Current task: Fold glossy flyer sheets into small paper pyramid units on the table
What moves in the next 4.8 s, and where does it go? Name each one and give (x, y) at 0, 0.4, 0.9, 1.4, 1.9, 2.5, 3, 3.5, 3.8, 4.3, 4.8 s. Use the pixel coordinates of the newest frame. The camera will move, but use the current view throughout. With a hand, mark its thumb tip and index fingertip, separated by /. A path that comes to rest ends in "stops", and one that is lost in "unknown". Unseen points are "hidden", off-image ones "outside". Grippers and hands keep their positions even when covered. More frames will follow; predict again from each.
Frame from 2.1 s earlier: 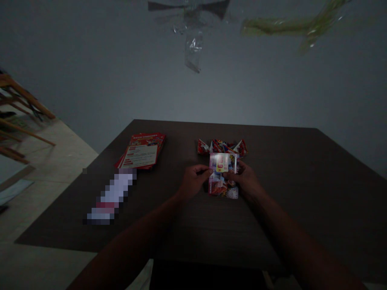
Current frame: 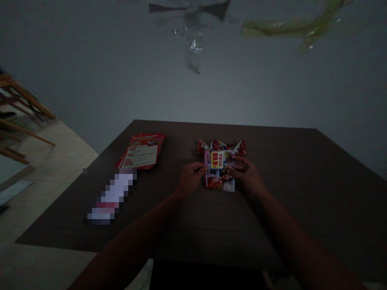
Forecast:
glossy flyer sheet with yellow price tag and blue back: (220, 170) (217, 169) (218, 170) (216, 168) (213, 166) (212, 162) (211, 160) (212, 160) (219, 169) stops
left hand: (209, 167)/(209, 169) (206, 166)/(206, 166) (206, 166)/(206, 166) (204, 164)/(204, 165) (203, 162)/(202, 163) (201, 161)/(200, 160) (198, 159)/(198, 159) (200, 160)/(199, 160) (207, 166)/(206, 166) stops
right hand: (228, 171)/(233, 159) (228, 170)/(231, 161) (229, 169)/(231, 165) (229, 168)/(230, 167) (228, 169)/(227, 170) (227, 171)/(227, 174) (227, 173)/(227, 178) (228, 171)/(226, 172) (231, 167)/(229, 168) (233, 166)/(231, 166) (234, 164)/(232, 164)

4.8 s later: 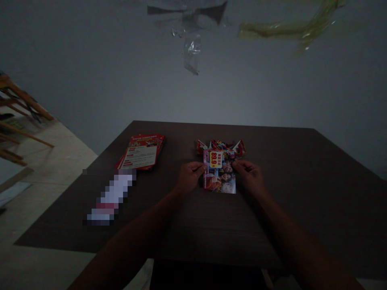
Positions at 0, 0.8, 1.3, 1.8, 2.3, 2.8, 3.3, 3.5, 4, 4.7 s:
glossy flyer sheet with yellow price tag and blue back: (220, 171) (221, 174) (222, 176) (221, 176) (215, 165) (215, 172) (214, 186) stops
left hand: (208, 167)/(208, 168) (210, 169)/(209, 169) (211, 170)/(210, 171) (211, 170)/(210, 170) (204, 163)/(204, 164) (203, 168)/(202, 170) (202, 176)/(199, 172) (209, 185)/(212, 179) (213, 192)/(216, 182) (213, 193)/(215, 180)
right hand: (233, 164)/(231, 164) (235, 162)/(233, 163) (238, 161)/(235, 162) (239, 160)/(236, 161) (230, 166)/(229, 167) (228, 173)/(228, 177) (226, 182)/(229, 185) (226, 183)/(227, 180) (225, 184)/(223, 179) (229, 201)/(223, 173)

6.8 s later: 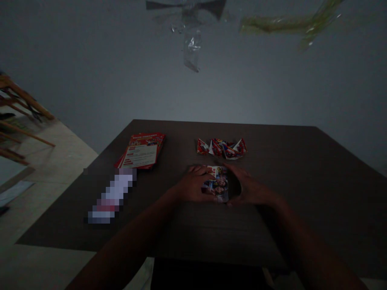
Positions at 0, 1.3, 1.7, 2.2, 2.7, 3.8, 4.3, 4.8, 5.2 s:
glossy flyer sheet with yellow price tag and blue back: (215, 184) (212, 180) (212, 182) (223, 157) (218, 171) (219, 169) (217, 175) (220, 163) (216, 172)
left hand: (216, 202)/(217, 180) (207, 172)/(210, 171) (210, 172)/(211, 175) (212, 179)/(214, 167) (211, 173)/(211, 174) (204, 178)/(203, 155) (214, 192)/(219, 175) unknown
right hand: (230, 205)/(225, 164) (229, 180)/(229, 185) (227, 180)/(227, 184) (236, 164)/(232, 172) (227, 172)/(226, 173) (233, 173)/(231, 168) (228, 183)/(224, 175) (232, 172)/(226, 174) (232, 175)/(230, 179)

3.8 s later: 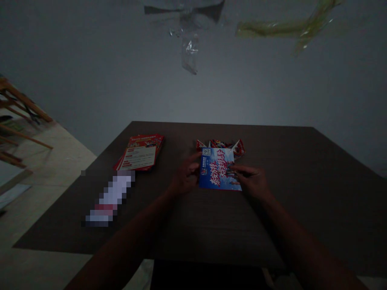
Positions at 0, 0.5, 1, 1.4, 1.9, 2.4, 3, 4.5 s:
glossy flyer sheet with yellow price tag and blue back: (218, 169) (217, 176) (219, 164) (216, 173) (213, 187) stops
left hand: (204, 179)/(202, 156) (213, 192)/(219, 175) unknown
right hand: (232, 173)/(230, 168) (228, 184)/(223, 175) (231, 173)/(226, 174) (231, 175)/(229, 180) (223, 183)/(223, 182) (223, 176)/(222, 174) stops

